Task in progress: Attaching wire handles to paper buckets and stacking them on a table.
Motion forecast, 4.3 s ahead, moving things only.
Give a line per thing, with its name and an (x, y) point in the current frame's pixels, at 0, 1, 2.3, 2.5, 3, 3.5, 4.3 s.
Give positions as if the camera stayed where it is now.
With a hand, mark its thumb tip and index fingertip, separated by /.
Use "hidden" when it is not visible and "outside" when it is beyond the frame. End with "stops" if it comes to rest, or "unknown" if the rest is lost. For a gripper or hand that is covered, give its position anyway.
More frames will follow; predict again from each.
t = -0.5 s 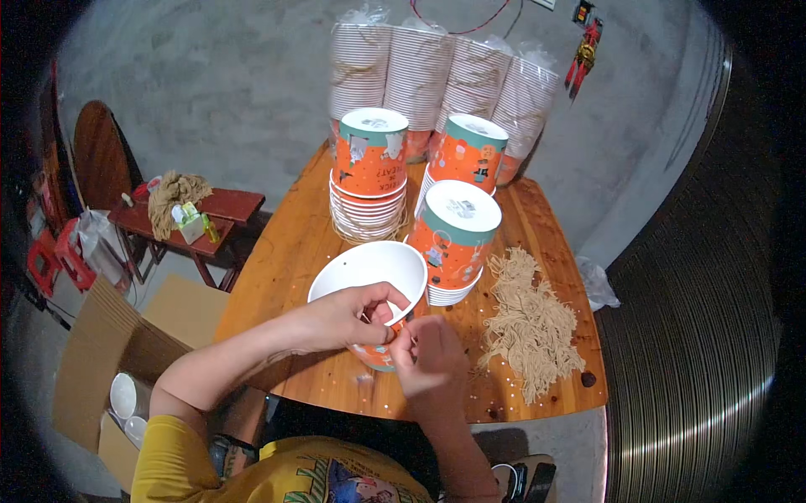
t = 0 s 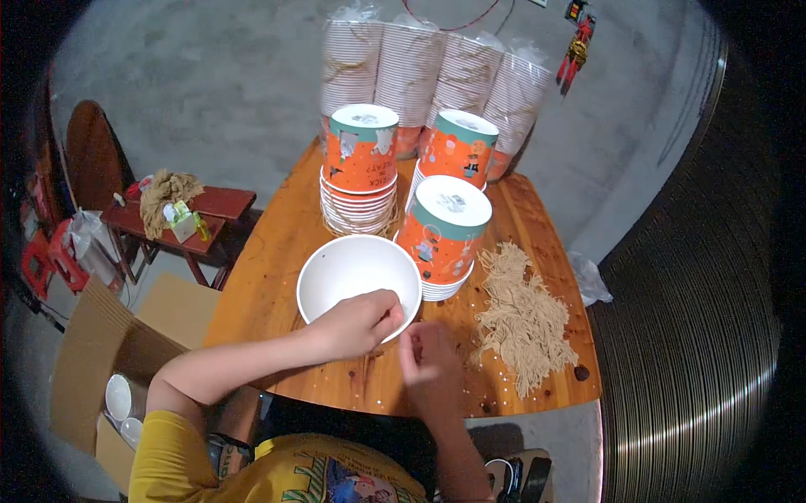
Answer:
orange paper bucket with white inside: (359, 285) (373, 289) stops
tan twine handle string: (375, 352) (399, 337) (417, 326) (410, 328) (411, 331) (416, 334) (415, 324)
left hand: (396, 323)/(391, 321) (417, 329)/(417, 332) (406, 335)/(417, 319) (401, 334)/(415, 318) (404, 332)/(401, 326) (410, 336)/(413, 322) (410, 336)/(413, 311)
right hand: (406, 337)/(414, 335) (431, 305)/(433, 304) (417, 334)/(423, 333) (415, 334)/(422, 332) (412, 335)/(420, 333) (423, 334)/(429, 331) (425, 338)/(427, 333)

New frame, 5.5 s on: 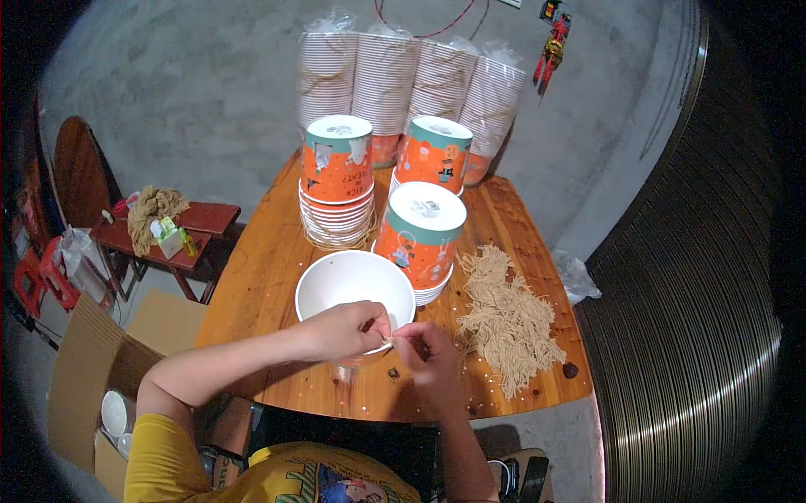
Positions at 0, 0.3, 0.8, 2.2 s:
right hand: (399, 339)/(400, 338) (398, 340)/(397, 337) (396, 340)/(397, 334) (409, 359)/(415, 350)

